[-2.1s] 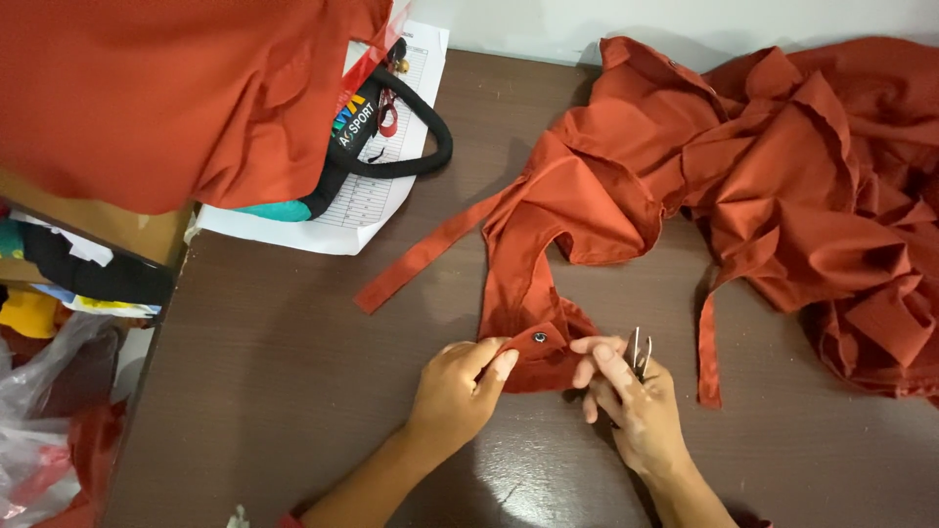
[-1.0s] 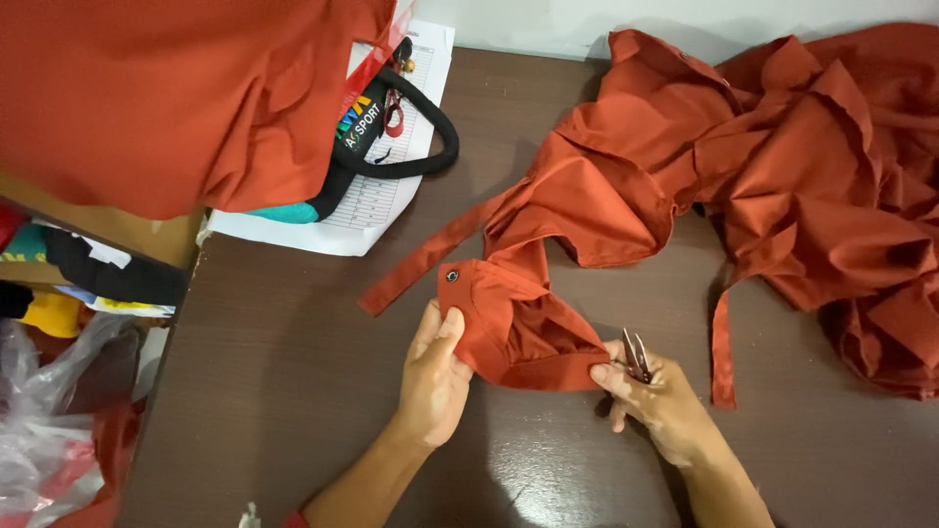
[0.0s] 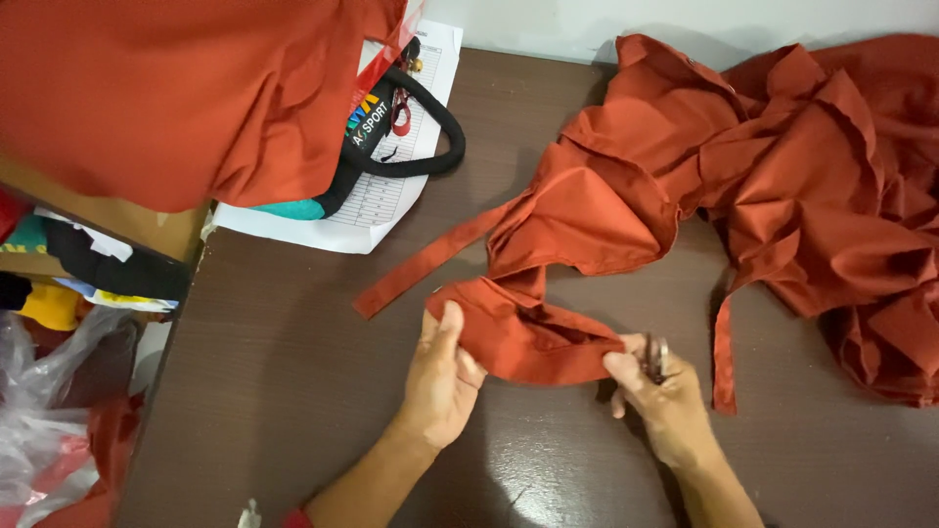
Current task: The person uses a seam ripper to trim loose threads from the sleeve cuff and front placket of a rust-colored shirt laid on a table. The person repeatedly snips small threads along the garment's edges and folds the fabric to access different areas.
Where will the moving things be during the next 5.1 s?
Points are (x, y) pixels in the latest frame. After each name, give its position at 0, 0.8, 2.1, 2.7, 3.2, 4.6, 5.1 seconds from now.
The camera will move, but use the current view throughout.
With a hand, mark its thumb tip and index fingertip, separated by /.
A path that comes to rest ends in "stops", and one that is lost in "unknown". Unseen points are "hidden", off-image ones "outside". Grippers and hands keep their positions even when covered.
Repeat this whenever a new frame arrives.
rust-colored long-sleeved shirt: (714, 188) (686, 175) (707, 180) stops
small metal thread snips: (656, 359) (546, 354) (552, 350) (551, 348) (546, 363) (508, 413) (523, 344)
left hand: (451, 307)/(447, 281) (463, 300)/(466, 270) (479, 308)/(479, 305) (483, 314)/(482, 315) (455, 300)/(456, 289) (465, 305)/(466, 302) (464, 305)/(468, 291)
right hand: (608, 362)/(610, 361) (519, 329)/(510, 319) (518, 333)/(513, 332) (524, 326)/(514, 335) (512, 346)/(508, 343) (498, 399)/(493, 397) (506, 348)/(520, 335)

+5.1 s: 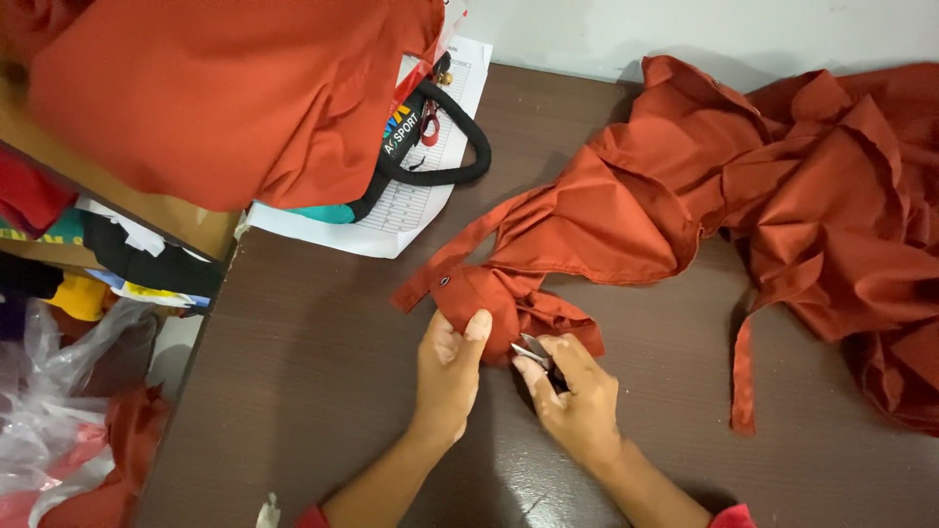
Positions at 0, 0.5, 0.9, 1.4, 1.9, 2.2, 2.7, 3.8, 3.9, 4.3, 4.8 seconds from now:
rust-colored long-sleeved shirt: (729, 202) (729, 202) (732, 204) (726, 207) (730, 206) (730, 205) (723, 204) (722, 203) (720, 203) (722, 202) (798, 211)
small metal thread snips: (538, 356) (539, 357) (566, 343) (575, 306) (587, 317) (584, 323) (579, 342) (553, 355) (552, 355) (564, 350) (594, 397)
left hand: (483, 315)/(486, 302) (493, 320)/(491, 301) (477, 312)/(481, 303) (531, 347)/(542, 347) (539, 350)/(543, 324) (528, 338)/(525, 334) (506, 332)/(521, 338) (506, 336)/(522, 334) (503, 335)/(522, 335) (507, 331)/(520, 333) (530, 362)/(531, 334)
right hand: (521, 360)/(536, 348) (527, 357)/(530, 351) (527, 329)/(545, 319) (545, 318)/(537, 317) (555, 332)/(543, 329) (549, 342)/(537, 333) (567, 354)/(558, 313) (560, 366)/(557, 341) (559, 368)/(556, 342) (558, 364)/(556, 332) (575, 410)/(571, 425)

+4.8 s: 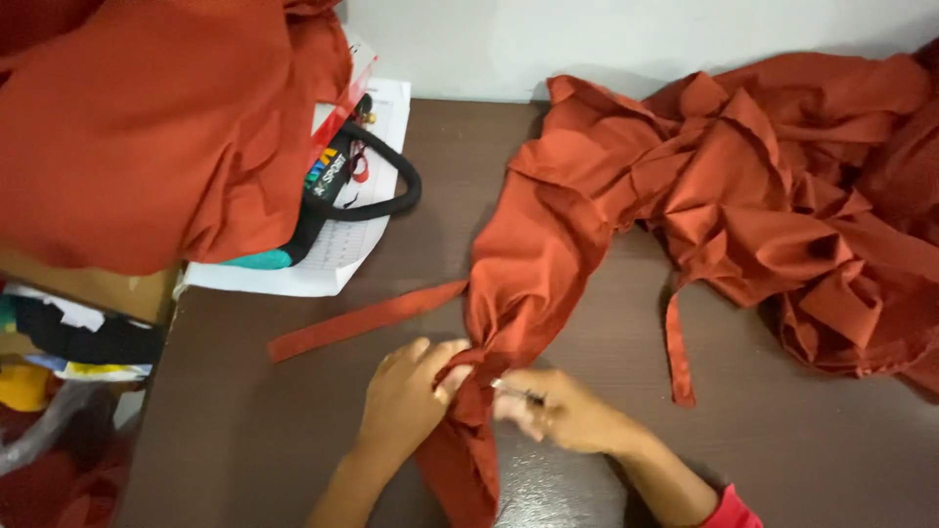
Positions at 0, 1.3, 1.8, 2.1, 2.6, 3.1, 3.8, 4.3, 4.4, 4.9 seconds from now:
rust-colored long-sleeved shirt: (660, 198) (576, 313) (572, 43) (549, 34) (519, 296) (513, 309) (507, 314) (527, 331) (527, 324) (530, 321)
small metal thread snips: (518, 392) hidden hidden hidden (827, 248) (664, 475) (704, 402) (735, 481) (817, 456) (687, 311)
left hand: (464, 370)/(462, 344) (372, 318)/(355, 315) outside outside (386, 227)/(366, 161) (403, 379)/(390, 326) (385, 393)/(380, 365) (462, 481)/(459, 410) (455, 477)/(453, 408) (448, 366)/(436, 313)
right hand: (501, 407)/(501, 422) (630, 271)/(633, 249) unknown

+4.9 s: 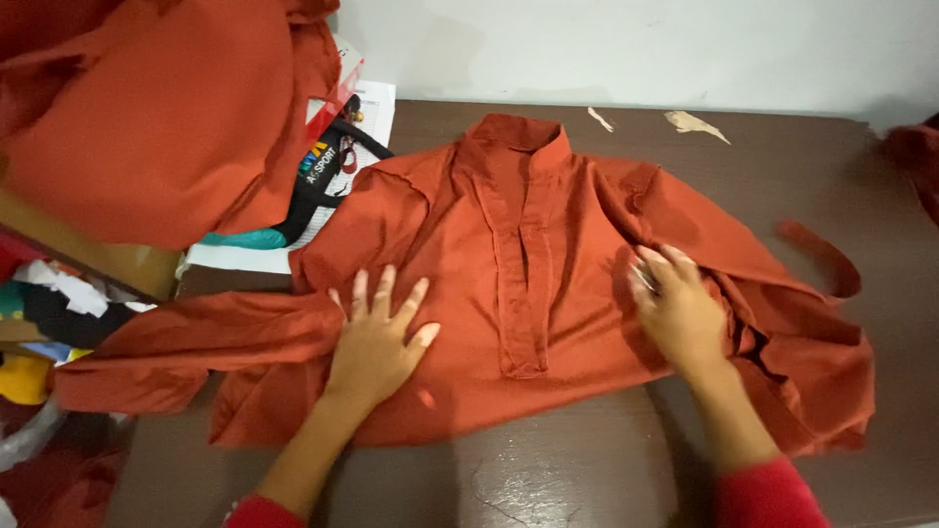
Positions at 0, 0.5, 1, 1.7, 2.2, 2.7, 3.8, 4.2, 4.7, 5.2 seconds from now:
rust-colored long-sleeved shirt: (506, 286) (473, 279) (482, 281) (482, 281) (486, 291) (484, 287) (482, 283) (494, 272) (504, 255) (515, 280)
small metal thread snips: (647, 279) (589, 276) (594, 279) (532, 321) (512, 341) (515, 355) (544, 329) (539, 328) (557, 308) (596, 321)
left hand: (434, 331)/(423, 284) (473, 339)/(473, 308) (465, 318)/(465, 316) (466, 317)/(469, 318) (487, 351)/(483, 318) (472, 328)/(482, 329) (488, 339)/(495, 332) (516, 367)/(502, 377) (511, 338)/(512, 332) (549, 355)/(547, 350)
right hand: (634, 287)/(639, 259) (585, 283)/(587, 253) (590, 286)/(590, 256) (499, 319)/(496, 301) (510, 338)/(498, 325) (498, 357)/(500, 345) (531, 339)/(534, 329) (531, 332)/(542, 313) (545, 316)/(561, 302) (583, 320)/(603, 319)

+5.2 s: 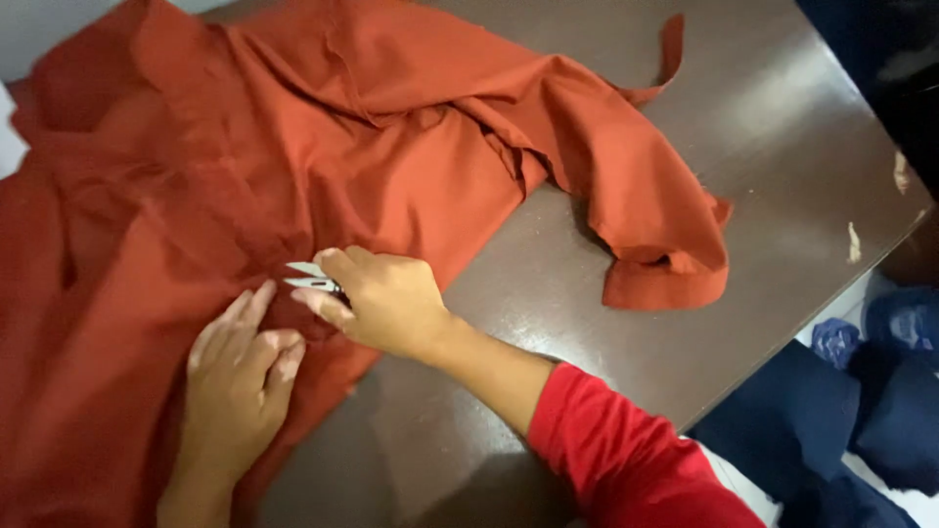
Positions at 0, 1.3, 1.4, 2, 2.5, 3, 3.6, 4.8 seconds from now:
rust-colored long-sleeved shirt: (220, 227) (220, 227) (220, 227) (208, 290) (211, 290) (205, 292) (192, 279) (152, 320)
small metal thread snips: (317, 280) (307, 284) (312, 290) (324, 370) (296, 403) (282, 407) (303, 358) (235, 453)
left hand: (289, 350)/(287, 343) (228, 406)/(244, 411) (234, 409)/(245, 414) (219, 434)/(232, 419) (233, 436)/(239, 418) (239, 436)/(248, 413) (251, 417)/(250, 404) (182, 471)/(185, 458)
right hand: (296, 293)/(327, 270) (283, 300)/(295, 280) (288, 304)/(300, 284) (316, 394)/(306, 362) (293, 421)/(290, 388) (280, 421)/(277, 395) (292, 384)/(290, 348) (256, 452)/(214, 443)

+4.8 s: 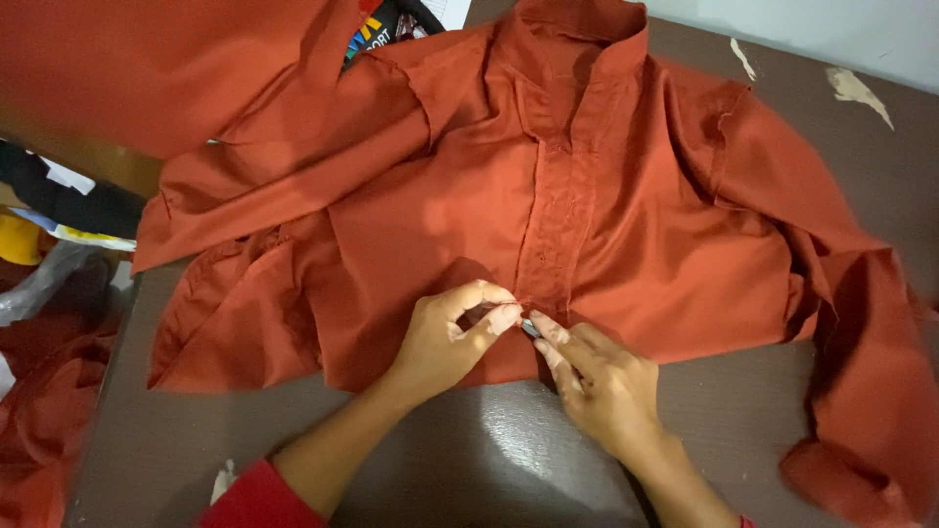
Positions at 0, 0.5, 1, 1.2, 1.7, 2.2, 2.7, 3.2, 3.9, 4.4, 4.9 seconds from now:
rust-colored long-sleeved shirt: (543, 217) (541, 212) (542, 210) (542, 210) (542, 210) (537, 219) (544, 218) (548, 219) (558, 222) (542, 271) (547, 259)
small metal thread snips: (537, 331) (596, 360) (689, 404) (732, 424) (574, 310) (580, 310) (577, 325) (570, 330) (588, 354) (633, 317) (595, 305)
left hand: (513, 313)/(513, 307) (520, 322)/(531, 330) (505, 310)/(531, 295) (526, 327)/(538, 317) (530, 326)/(531, 305) (533, 315)/(529, 312) (536, 310)/(540, 298) (536, 297)/(536, 293) (530, 310)/(543, 284) (536, 350)/(538, 322) (522, 314)/(537, 311)
right hand: (546, 343)/(535, 314) (544, 357)/(557, 316) outside (702, 408)/(708, 415) (563, 319)/(561, 306) (553, 315)/(559, 308) (576, 341)/(579, 321) (572, 349)/(574, 328) (553, 349)/(553, 327) (605, 332)/(582, 328) (600, 318)/(583, 306)

